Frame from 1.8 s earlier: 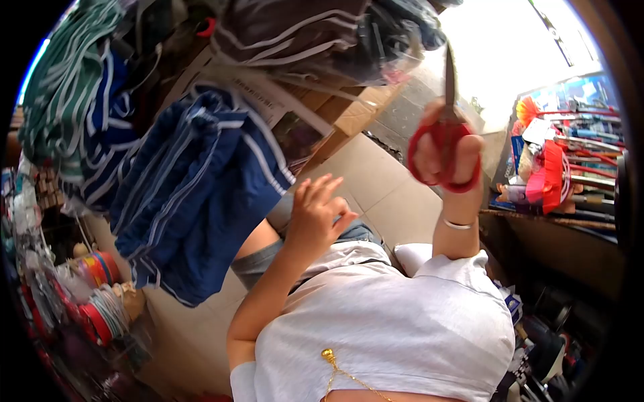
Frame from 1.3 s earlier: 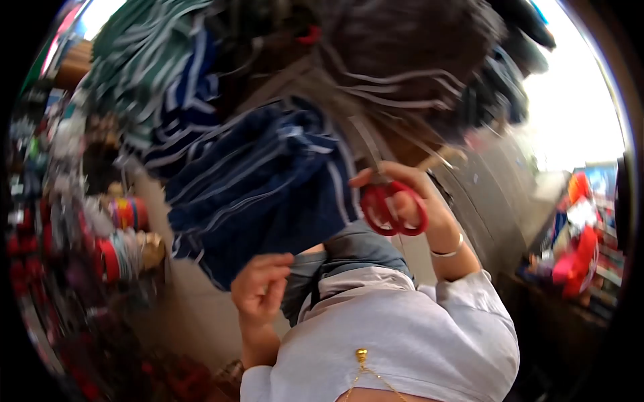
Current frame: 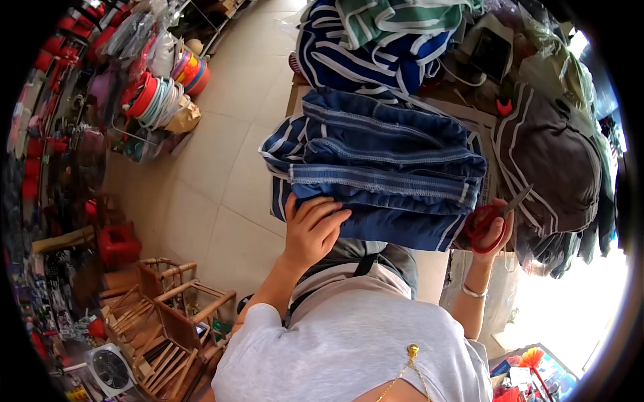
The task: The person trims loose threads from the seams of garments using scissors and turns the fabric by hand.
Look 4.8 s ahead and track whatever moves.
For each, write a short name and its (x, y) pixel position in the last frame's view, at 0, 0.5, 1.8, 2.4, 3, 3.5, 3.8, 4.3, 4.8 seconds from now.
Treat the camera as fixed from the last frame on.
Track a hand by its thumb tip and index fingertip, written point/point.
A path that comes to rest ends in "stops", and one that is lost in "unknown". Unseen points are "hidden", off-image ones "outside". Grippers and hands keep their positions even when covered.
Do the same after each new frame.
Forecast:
red-handled scissors: (501, 212) (498, 212) (380, 220) (370, 206) (369, 206) (368, 206) (373, 209) (478, 239) (492, 248)
blue shorts with white stripes: (380, 191) (390, 193) (379, 198) (378, 196) (376, 196) (376, 195) (375, 195) (386, 199) (382, 206)
left hand: (336, 219)/(344, 212) (328, 186)/(324, 177) (332, 186)/(331, 180) (338, 191)/(330, 185) (338, 192)/(330, 185) unknown
right hand: (500, 219)/(493, 199) (493, 215)/(490, 199) (360, 244)/(377, 206) (366, 226)/(369, 193) (363, 223)/(369, 193) (362, 222)/(369, 194) (365, 225)/(372, 195) (445, 237)/(478, 216) (474, 242)/(505, 217)

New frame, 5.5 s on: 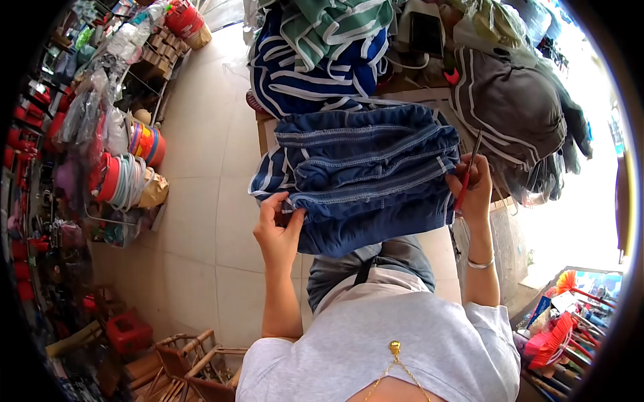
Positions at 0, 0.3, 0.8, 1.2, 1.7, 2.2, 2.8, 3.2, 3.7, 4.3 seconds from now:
red-handled scissors: (468, 173) (481, 166) (482, 155) (446, 219) (472, 201) (483, 181) (478, 182) (477, 187) (480, 174) (485, 174)
blue shorts with white stripes: (367, 195) (368, 189) (371, 158) stops
blue shorts with white stripes: (370, 230) (370, 230) (370, 230) (370, 230) (379, 223) (379, 222) (374, 219) (369, 194) (371, 194) (388, 205)
left hand: (301, 208)/(286, 196) (286, 202)/(280, 189) (337, 222)/(332, 200) (344, 255)/(347, 228) (328, 245)/(321, 225) (306, 235)/(312, 231) (284, 236)/(286, 231) (264, 210)/(275, 201) (274, 211)/(267, 181) (347, 224)/(339, 210)
right hand: (447, 178)/(460, 158) (460, 177)/(470, 152) (465, 159)/(478, 137) (438, 229)/(445, 201) (456, 204)/(463, 186) (467, 192)/(464, 172) (464, 193)/(460, 175) (472, 185)/(467, 167) (473, 178)/(467, 163) (467, 181)/(469, 165)

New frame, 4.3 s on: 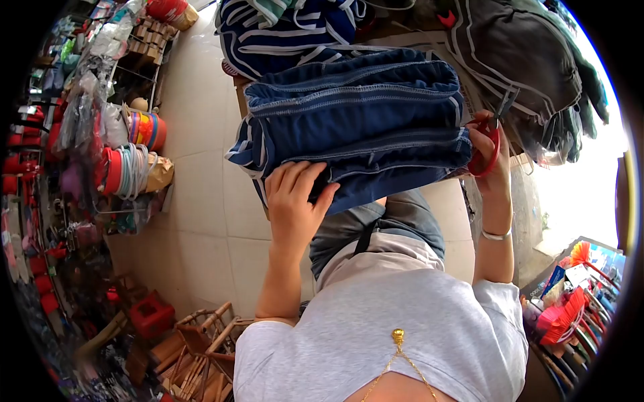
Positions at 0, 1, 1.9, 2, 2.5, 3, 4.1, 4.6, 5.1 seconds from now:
red-handled scissors: (493, 124) (388, 212) (352, 208) (352, 208) (448, 175) (481, 185) (369, 227) (333, 216) (332, 216)
blue shorts with white stripes: (382, 161) (378, 162) (379, 159) (379, 159) (372, 172) (372, 172) (367, 171) (362, 171) (358, 169)
left hand: (334, 185)/(321, 169) (308, 167)/(306, 167) (306, 170)/(303, 171) (306, 170)/(303, 171) (385, 224)/(383, 222) (400, 228)/(414, 222) (291, 177)/(296, 178) (286, 176)/(287, 173) (282, 177)/(281, 172)
right hand: (472, 131)/(474, 114) (397, 225)/(366, 228) (359, 205)/(333, 232) (360, 205)/(333, 231) (473, 196)/(426, 181) (499, 212)/(458, 187) (371, 261)/(354, 227) (358, 217)/(317, 232) (359, 217)/(316, 232)

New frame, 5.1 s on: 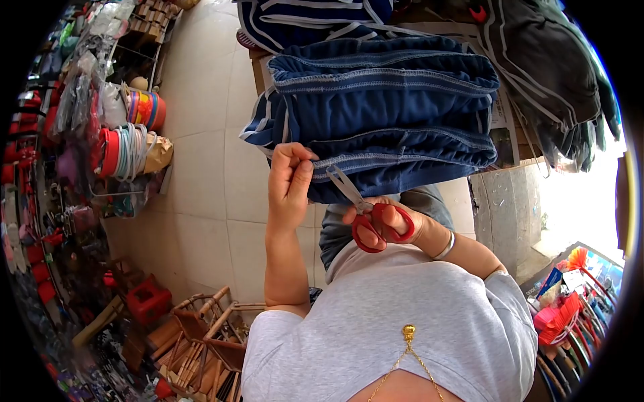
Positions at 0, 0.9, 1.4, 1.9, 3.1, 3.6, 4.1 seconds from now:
right hand: (395, 209)/(343, 223) (391, 200)/(339, 221) (389, 201)/(333, 220) (387, 196)/(335, 220) (386, 201)/(353, 235) (385, 206)/(333, 228) (379, 210)/(336, 226)

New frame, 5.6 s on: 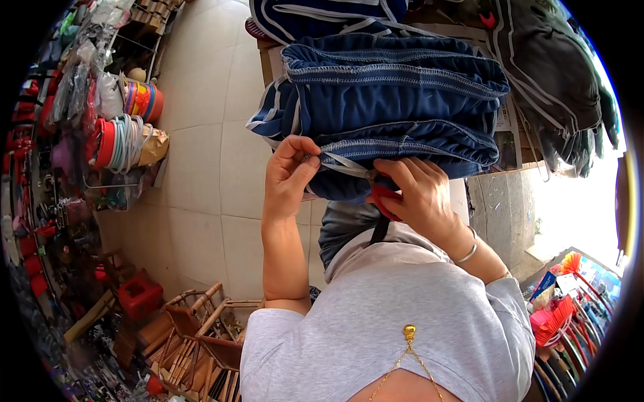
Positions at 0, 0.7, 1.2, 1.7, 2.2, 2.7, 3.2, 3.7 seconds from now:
red-handled scissors: (372, 178) (371, 178) (388, 179) (385, 179) (380, 177) (374, 176) (373, 176) (469, 181)
right hand: (377, 194)/(380, 166) (378, 193)/(380, 167) (387, 195)/(396, 166) (388, 194)/(392, 169) (384, 193)/(388, 167) (380, 191)/(384, 168) (379, 189)/(382, 167) (438, 207)/(466, 151)

